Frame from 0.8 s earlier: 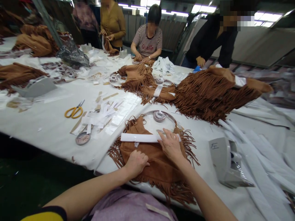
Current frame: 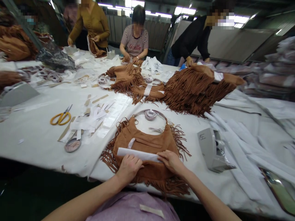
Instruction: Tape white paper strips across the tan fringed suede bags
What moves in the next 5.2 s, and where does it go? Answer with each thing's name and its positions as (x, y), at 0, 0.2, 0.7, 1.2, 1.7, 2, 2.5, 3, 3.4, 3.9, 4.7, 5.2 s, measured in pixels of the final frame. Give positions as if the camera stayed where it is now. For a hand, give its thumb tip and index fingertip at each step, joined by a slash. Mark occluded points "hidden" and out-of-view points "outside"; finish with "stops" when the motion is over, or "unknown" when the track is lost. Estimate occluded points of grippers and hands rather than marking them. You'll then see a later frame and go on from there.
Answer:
translucent wrapping band: hidden hidden hidden hidden hidden hidden hidden (152, 124) (157, 126) (147, 149) (147, 155) (147, 150)
left hand: (142, 165)/(139, 165) (143, 165)/(140, 163) (144, 162)/(140, 161) (135, 156)/(145, 153) (136, 156)/(145, 153) (141, 158)/(145, 153) (141, 158)/(145, 153) (141, 158)/(145, 153) (141, 158)/(144, 153) (139, 158)/(144, 152) (135, 165)/(146, 161) (138, 168)/(146, 161)
right hand: (158, 156)/(159, 161) (157, 157)/(157, 161) (156, 158)/(157, 161) (152, 157)/(154, 158) (153, 153)/(154, 155) (151, 135)/(152, 135) (144, 130)/(147, 132) (151, 124)/(152, 126) (152, 131)/(151, 132) (150, 166)/(141, 160) (146, 132)/(147, 126) (149, 150)/(150, 138)

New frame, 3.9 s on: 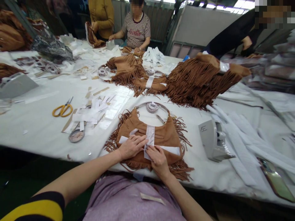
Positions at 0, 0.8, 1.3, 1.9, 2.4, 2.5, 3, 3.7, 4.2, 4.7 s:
left hand: (142, 148)/(147, 142) (139, 154)/(149, 151) (142, 157)/(149, 151) (141, 163)/(149, 152) (141, 162)/(148, 156) stops
right hand: (153, 155)/(144, 150) (149, 123)/(150, 118) (152, 140)/(153, 129) (157, 171)/(151, 160) (146, 174)/(141, 173) (148, 175)/(142, 174) (147, 177)/(142, 178) (151, 141)/(151, 146) (152, 142)/(151, 144) (148, 148)/(145, 140)

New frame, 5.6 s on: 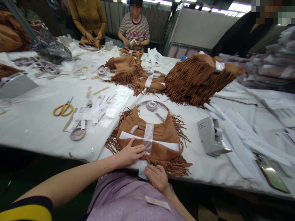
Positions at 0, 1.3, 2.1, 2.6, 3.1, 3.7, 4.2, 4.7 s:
left hand: (140, 158)/(147, 153) (144, 149)/(144, 151) (148, 167)/(151, 152) (149, 166)/(149, 151) (150, 167)/(152, 152) (152, 173)/(152, 154) (151, 171)/(152, 155) (151, 170)/(152, 154)
right hand: (150, 172)/(144, 172) (149, 145)/(151, 148) (151, 143)/(152, 147) (157, 141)/(154, 139) (153, 155)/(148, 145) (241, 144)/(234, 147) unknown

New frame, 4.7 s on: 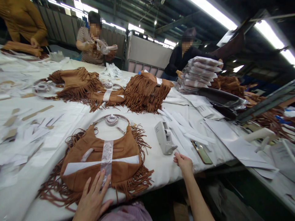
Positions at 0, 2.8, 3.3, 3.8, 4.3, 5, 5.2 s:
tan fringed suede bag: (104, 159) (109, 152) (107, 154) (107, 155) (106, 156) (106, 159) (107, 157)
translucent wrapping band: (107, 161) (108, 154) (108, 154) (109, 155) (108, 157) (107, 162) (107, 162)
left hand: (112, 196)/(111, 175) (98, 182)/(103, 177) (108, 170)/(110, 155) (108, 172)/(111, 157) (108, 172)/(111, 157) (122, 150)/(121, 150) (134, 141)/(129, 149)
right hand: (176, 152)/(174, 156) (107, 175)/(105, 155) (117, 165)/(114, 153) (126, 167)/(127, 153) (133, 147)/(137, 138) (138, 159)/(138, 154) (139, 160)/(138, 155)

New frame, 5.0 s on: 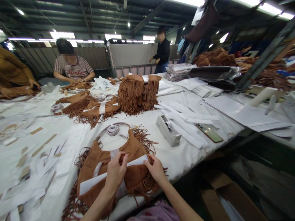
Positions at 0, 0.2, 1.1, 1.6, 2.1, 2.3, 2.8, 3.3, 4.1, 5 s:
tan fringed suede bag: (114, 169) (115, 167) (123, 156) (118, 163) (117, 164) (116, 165) (117, 165) (117, 164) (117, 162) (116, 167)
left hand: (126, 156)/(126, 156) (136, 144)/(134, 153) unknown
right hand: (146, 160)/(145, 155) (146, 160)/(146, 155) (143, 152)/(142, 147) (141, 151)/(142, 146) (140, 151)/(139, 148) (141, 151)/(140, 147) (142, 148)/(141, 147) (145, 149)/(139, 150) (142, 151)/(144, 154) (148, 150)/(147, 152)

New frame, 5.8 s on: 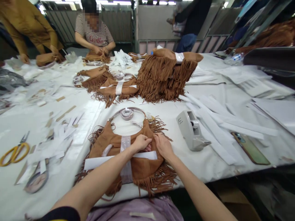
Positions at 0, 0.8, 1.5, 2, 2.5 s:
left hand: (152, 139)/(151, 146) (94, 160)/(98, 157) (107, 166)/(107, 157) (110, 169)/(114, 165) (127, 172)/(124, 181)
right hand: (154, 136)/(155, 137) (149, 151)/(149, 152) (141, 158)/(141, 152) (137, 163)/(138, 163) (133, 168)/(134, 172)

